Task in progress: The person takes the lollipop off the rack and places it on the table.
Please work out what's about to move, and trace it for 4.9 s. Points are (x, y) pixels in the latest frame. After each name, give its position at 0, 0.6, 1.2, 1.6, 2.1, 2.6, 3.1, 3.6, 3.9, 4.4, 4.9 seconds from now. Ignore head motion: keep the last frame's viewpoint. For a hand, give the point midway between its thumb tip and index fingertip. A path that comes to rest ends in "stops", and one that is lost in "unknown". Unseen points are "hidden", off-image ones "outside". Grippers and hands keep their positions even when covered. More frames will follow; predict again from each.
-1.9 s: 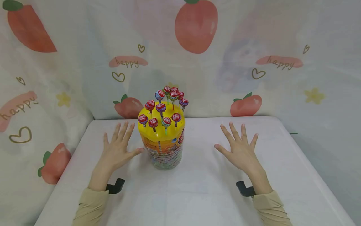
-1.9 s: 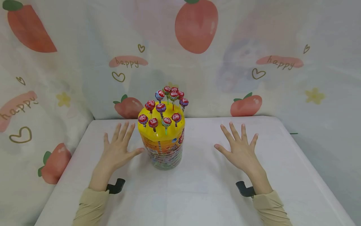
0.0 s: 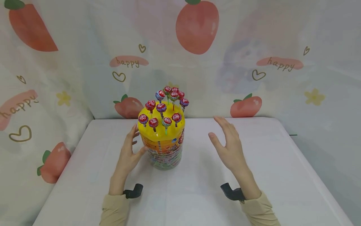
purple lollipop with yellow stick: (177, 118) (177, 118) (177, 118) (177, 118) (176, 118) (177, 117) (188, 115) (200, 124) (200, 125) (197, 126) (195, 131)
right hand: (218, 126) (209, 122) (195, 122) (186, 120) (183, 119) (182, 117) (194, 114) (206, 122) (206, 124) (203, 125) (201, 131)

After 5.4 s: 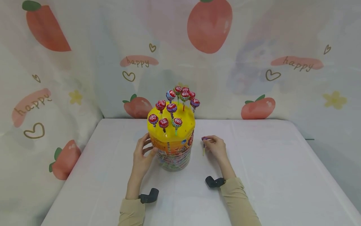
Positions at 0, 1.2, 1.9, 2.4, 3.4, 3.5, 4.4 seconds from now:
right hand: (211, 139) (214, 138) (219, 127) (213, 127) (189, 128) (188, 127) (184, 123)

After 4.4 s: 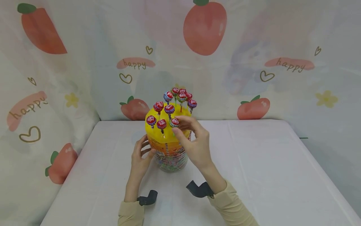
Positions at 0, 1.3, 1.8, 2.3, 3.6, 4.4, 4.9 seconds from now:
green lollipop with green stick: (175, 123) (205, 129) (212, 129) (211, 132) (209, 142) stops
right hand: (182, 124) (211, 130) (218, 129) (217, 132) (216, 141) (217, 142) (221, 138)

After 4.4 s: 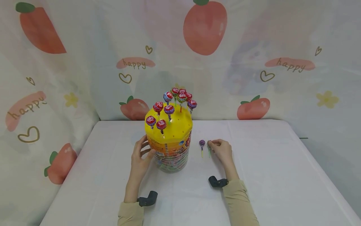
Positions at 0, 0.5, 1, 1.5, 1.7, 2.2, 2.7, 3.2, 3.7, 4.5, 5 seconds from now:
purple lollipop with yellow stick: (192, 105) (192, 105) (192, 105) (192, 105) (192, 105) (192, 105) (192, 104) (192, 103) (203, 102) (217, 123) (219, 130)
right hand: (217, 142) (221, 138) (222, 132) (212, 126) (209, 120) (204, 110) (198, 105) (198, 104) (209, 103) (224, 123) (226, 129)

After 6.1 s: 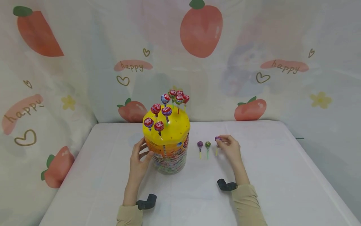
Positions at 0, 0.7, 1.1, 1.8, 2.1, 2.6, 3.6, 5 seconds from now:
right hand: (224, 138) (222, 142) (222, 143) (223, 143) (225, 141) (227, 135) (216, 131) (179, 114)

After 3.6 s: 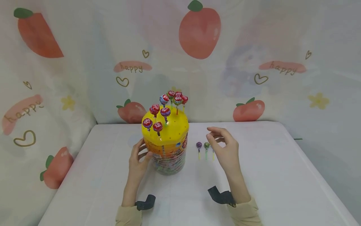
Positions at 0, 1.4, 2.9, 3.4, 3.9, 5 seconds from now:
purple lollipop with green stick: (165, 112) (165, 112) (171, 107) (190, 113) (204, 121) (215, 133)
right hand: (214, 132) (177, 115) (178, 108) (195, 113) (209, 121) (220, 133)

